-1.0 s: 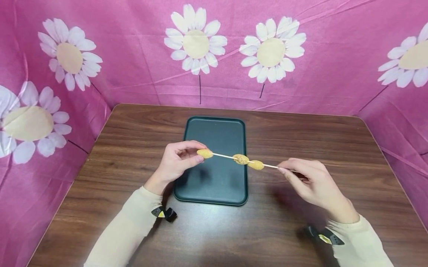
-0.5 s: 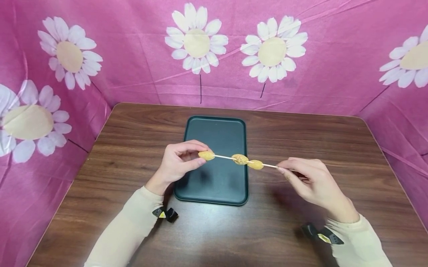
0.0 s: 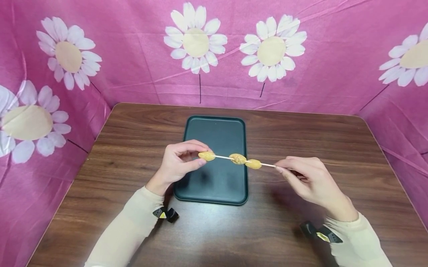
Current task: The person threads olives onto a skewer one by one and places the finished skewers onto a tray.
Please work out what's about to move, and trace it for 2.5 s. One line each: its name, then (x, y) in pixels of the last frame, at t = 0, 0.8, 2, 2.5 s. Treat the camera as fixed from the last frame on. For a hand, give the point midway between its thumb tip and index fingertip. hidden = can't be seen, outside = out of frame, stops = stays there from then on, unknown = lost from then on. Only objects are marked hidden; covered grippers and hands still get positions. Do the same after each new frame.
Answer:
wooden skewer with olives: (245, 162) (241, 163) (235, 164) (228, 164)
right hand: (282, 172) (278, 173) (271, 173) (259, 183)

